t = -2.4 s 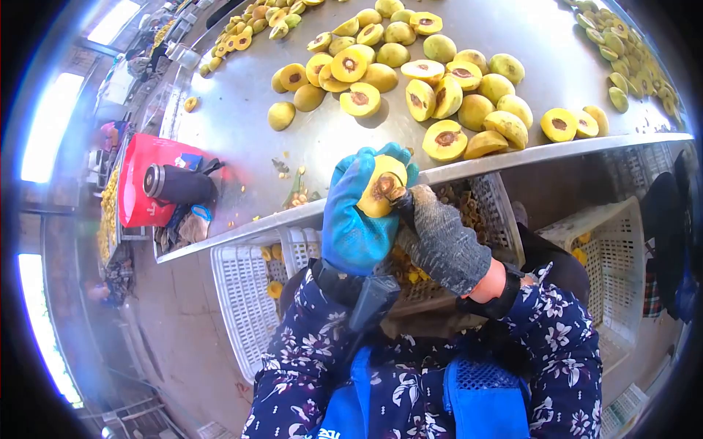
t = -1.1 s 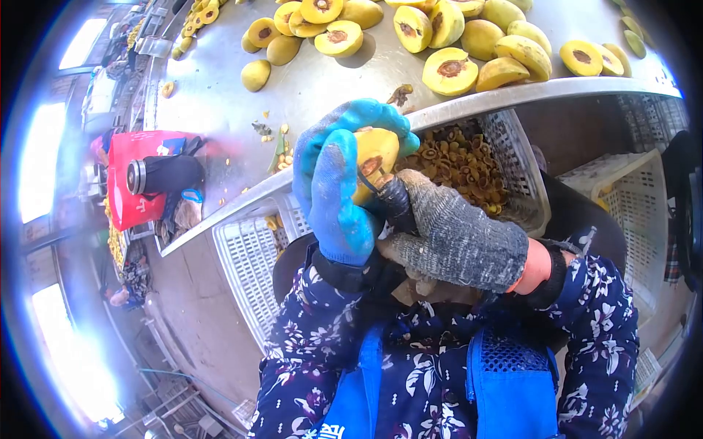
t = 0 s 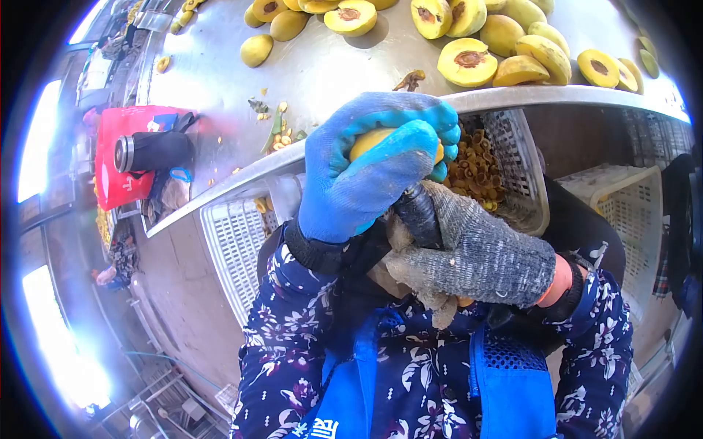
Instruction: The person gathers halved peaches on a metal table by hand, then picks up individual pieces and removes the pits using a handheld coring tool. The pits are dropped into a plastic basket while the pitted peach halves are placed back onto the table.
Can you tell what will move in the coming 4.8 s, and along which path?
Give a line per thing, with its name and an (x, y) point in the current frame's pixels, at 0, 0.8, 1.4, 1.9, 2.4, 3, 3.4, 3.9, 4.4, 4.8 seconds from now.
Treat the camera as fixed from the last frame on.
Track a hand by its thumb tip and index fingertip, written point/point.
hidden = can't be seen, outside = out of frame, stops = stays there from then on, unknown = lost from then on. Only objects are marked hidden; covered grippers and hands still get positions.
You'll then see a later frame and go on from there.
black-handled coring tool: (417, 214) (412, 246) (417, 199) (393, 200) (405, 185) (445, 194) (425, 194) (447, 136) (422, 117) (413, 121)
yellow peach half: (387, 146) (366, 160) (223, 165) (312, 178) (395, 161) (252, 204) hidden hidden hidden hidden
yellow peach half: (350, 16) (350, 16) (350, 16) (350, 16) (350, 16) (350, 16) (350, 16) (376, 52) (375, 85) (370, 98)
left hand: (412, 128)/(431, 108) (398, 180)/(457, 135) (176, 142)/(219, 117) (247, 136)/(318, 123) (345, 106)/(409, 114) (238, 184)/(247, 166) (316, 31)/(289, 22) (389, 51)/(365, 33) (329, 48)/(365, 39) (307, 65)/(347, 45)
right hand: (391, 265)/(396, 237) (414, 332)/(393, 300) (444, 207)/(435, 196) (389, 236)/(392, 197) (418, 214)/(407, 181) (472, 188)/(466, 184) (456, 195)/(453, 187) (437, 173)/(438, 133) (409, 152)/(420, 118) (405, 151)/(410, 122)

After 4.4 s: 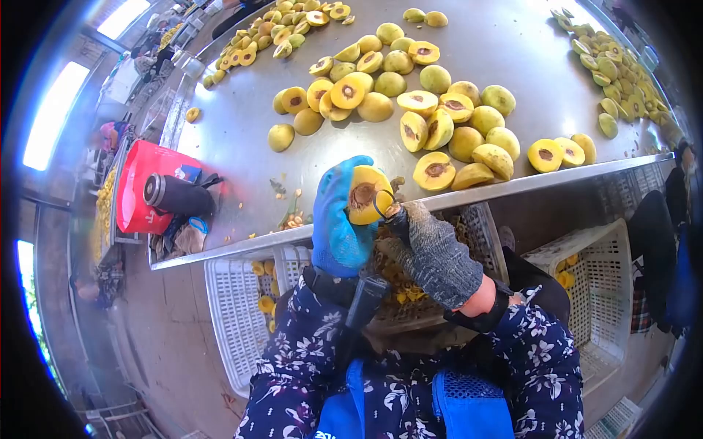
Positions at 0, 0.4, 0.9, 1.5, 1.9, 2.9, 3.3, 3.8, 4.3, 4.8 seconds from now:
black-handled coring tool: (395, 217) (391, 218) (386, 222) (381, 233) (380, 237) (387, 279) (394, 280) (394, 286) (398, 281) (404, 288)
yellow peach half: (368, 195) (364, 203) (369, 209) (365, 217) (366, 221) (372, 245) (384, 253) (379, 239) (389, 242) (318, 232)
left hand: (343, 170)/(365, 162) (328, 178)/(353, 164) (337, 185)/(364, 168) (332, 194)/(361, 174) (332, 199)/(360, 176) (380, 236)/(399, 230) (386, 229)/(405, 226) (401, 238)/(411, 234) (374, 197)/(411, 203) (283, 197)/(328, 193)
right hand: (386, 240)/(395, 217) (384, 238)/(389, 219) (385, 244)/(387, 218) (369, 259)/(376, 226) (368, 262)/(374, 228) (376, 312)/(376, 299) (380, 310)/(380, 294) (381, 319)/(387, 308) (392, 325)/(391, 314) (415, 291)/(406, 280)

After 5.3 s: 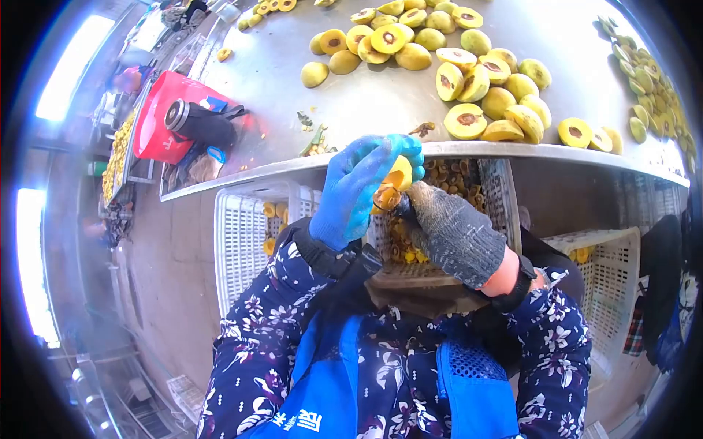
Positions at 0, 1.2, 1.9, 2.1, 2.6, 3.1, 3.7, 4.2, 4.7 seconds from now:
black-handled coring tool: (401, 204) (424, 222) (439, 175) (444, 158) (455, 113) (428, 144) (413, 146) (421, 145) (413, 155)
yellow peach half: (466, 121) (466, 121) (468, 123) (452, 128) (436, 144) (420, 163) (410, 166) (389, 130) (392, 133)
left hand: (379, 137)/(409, 145) (272, 190)/(260, 175) (468, 128)/(477, 104) (456, 130)/(455, 112) (415, 105)/(439, 113) (439, 159)/(437, 134) (423, 147)/(426, 132) (358, 95)/(398, 97) (368, 97)/(398, 100)
right hand: (407, 224)/(407, 199) (445, 220)/(443, 219) (469, 215)/(466, 208) (502, 162)/(505, 150) (445, 136)/(455, 104) (441, 144)/(437, 120) (422, 152)/(420, 132) (399, 169)/(418, 145) (405, 168)/(415, 153)

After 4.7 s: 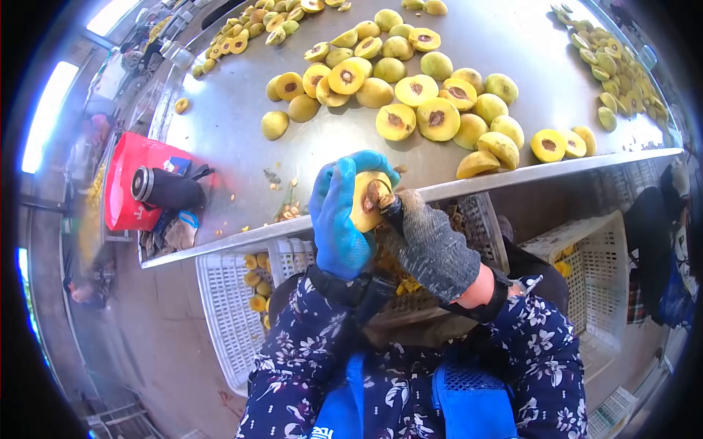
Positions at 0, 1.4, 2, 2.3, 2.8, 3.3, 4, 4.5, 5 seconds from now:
black-handled coring tool: (391, 211) (399, 245) (397, 266) (412, 290) (424, 278) (437, 275) (461, 269) (575, 197) hidden
yellow peach half: (369, 200) (384, 217) (380, 227) (390, 242) (269, 238) hidden hidden hidden hidden
small bunch of peach halves: (492, 147) (492, 147) (492, 147) (492, 147) (492, 147) (501, 145) (332, 188) (331, 182) (331, 182)
large bunch of peach halves: (357, 74) (357, 74) (357, 74) (357, 74) (357, 74) (357, 74) (357, 74) (375, 82) (376, 113)
left hand: (338, 165)/(370, 160) (393, 201)/(403, 188) (410, 232)/(416, 218) (422, 255)/(428, 240) (263, 216)/(269, 202) (524, 178)/(534, 126) (337, 169)/(353, 135) (399, 15)/(386, 0) (406, 61)/(398, 52)
right hand: (385, 226)/(392, 207) (384, 276)/(388, 241) (384, 292)/(383, 259) (400, 324)/(398, 310) (432, 276)/(431, 269) (428, 298)/(430, 290) (472, 289)/(470, 261) (551, 211)/(555, 188) unknown

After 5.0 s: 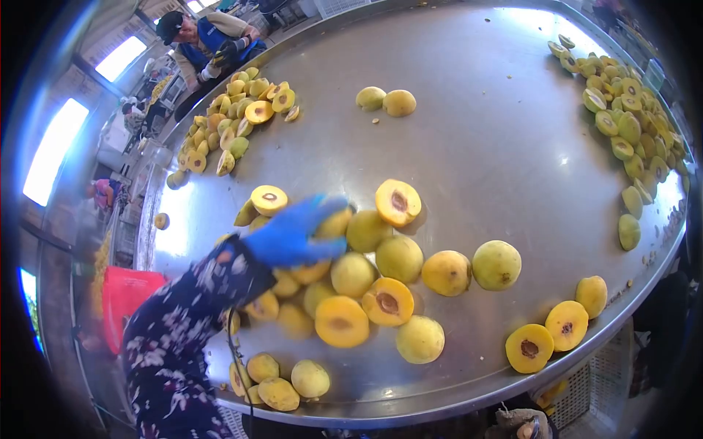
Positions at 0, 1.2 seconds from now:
large bunch of peach halves: (335, 269) (307, 305)
left hand: (340, 247)/(340, 211) (292, 308)/(291, 260)

